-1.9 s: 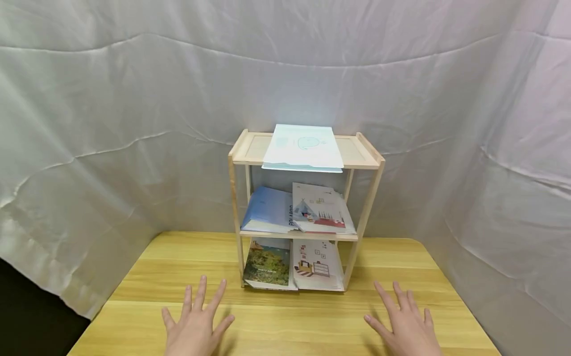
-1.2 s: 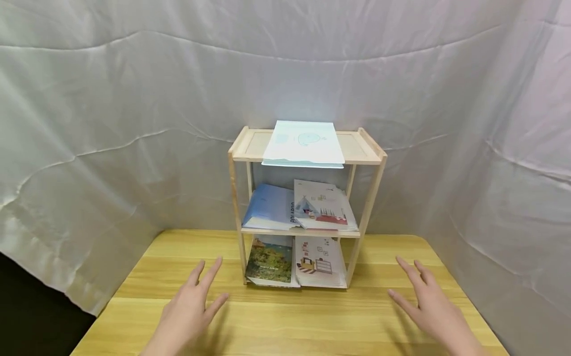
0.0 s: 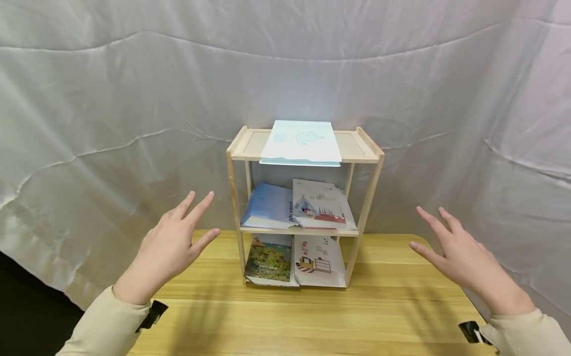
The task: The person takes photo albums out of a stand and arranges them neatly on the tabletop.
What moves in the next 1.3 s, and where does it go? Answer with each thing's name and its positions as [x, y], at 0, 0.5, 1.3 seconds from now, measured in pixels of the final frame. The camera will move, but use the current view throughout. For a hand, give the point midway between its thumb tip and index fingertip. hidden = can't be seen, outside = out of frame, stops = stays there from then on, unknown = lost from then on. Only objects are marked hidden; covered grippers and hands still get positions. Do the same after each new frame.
left hand: [219, 212] [225, 190] [235, 146]
right hand: [414, 224] [418, 201] [416, 138]

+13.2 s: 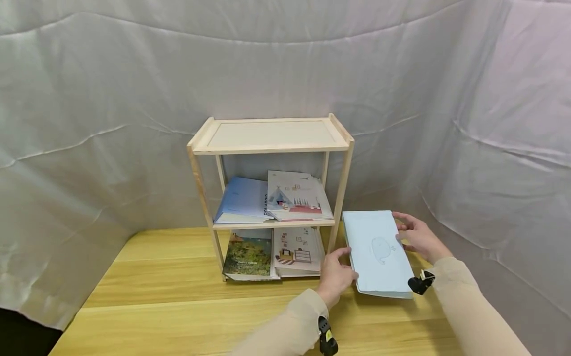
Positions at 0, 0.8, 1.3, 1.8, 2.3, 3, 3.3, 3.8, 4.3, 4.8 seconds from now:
light blue whale photo album: [377, 251] [377, 254] [376, 258] [374, 259] [372, 255] [350, 264] stops
left hand: [355, 263] [356, 268] [355, 271] [358, 274] [357, 269] [350, 275] [341, 272] [316, 255] [286, 233] [267, 220]
right hand: [396, 224] [391, 235] [390, 247] [386, 246] [386, 243] [383, 232] [383, 230] [377, 235] [369, 237] [349, 238]

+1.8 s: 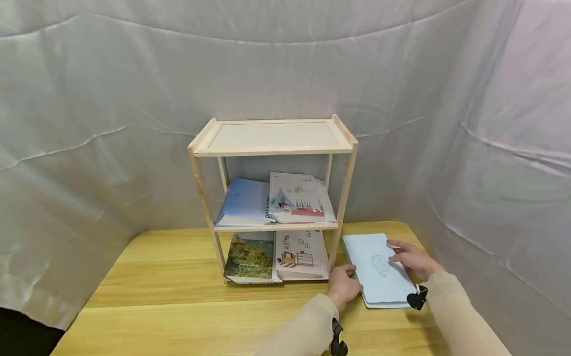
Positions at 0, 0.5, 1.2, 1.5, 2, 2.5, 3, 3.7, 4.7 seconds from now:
light blue whale photo album: [377, 268] [375, 264] [350, 277] stops
left hand: [361, 278] [360, 273] [353, 280] [344, 277] [317, 259] [287, 236] [268, 223] [270, 214] [274, 209]
right hand: [390, 250] [390, 247] [387, 236] [387, 234] [381, 239] [372, 241] [351, 243] [331, 230] [314, 224]

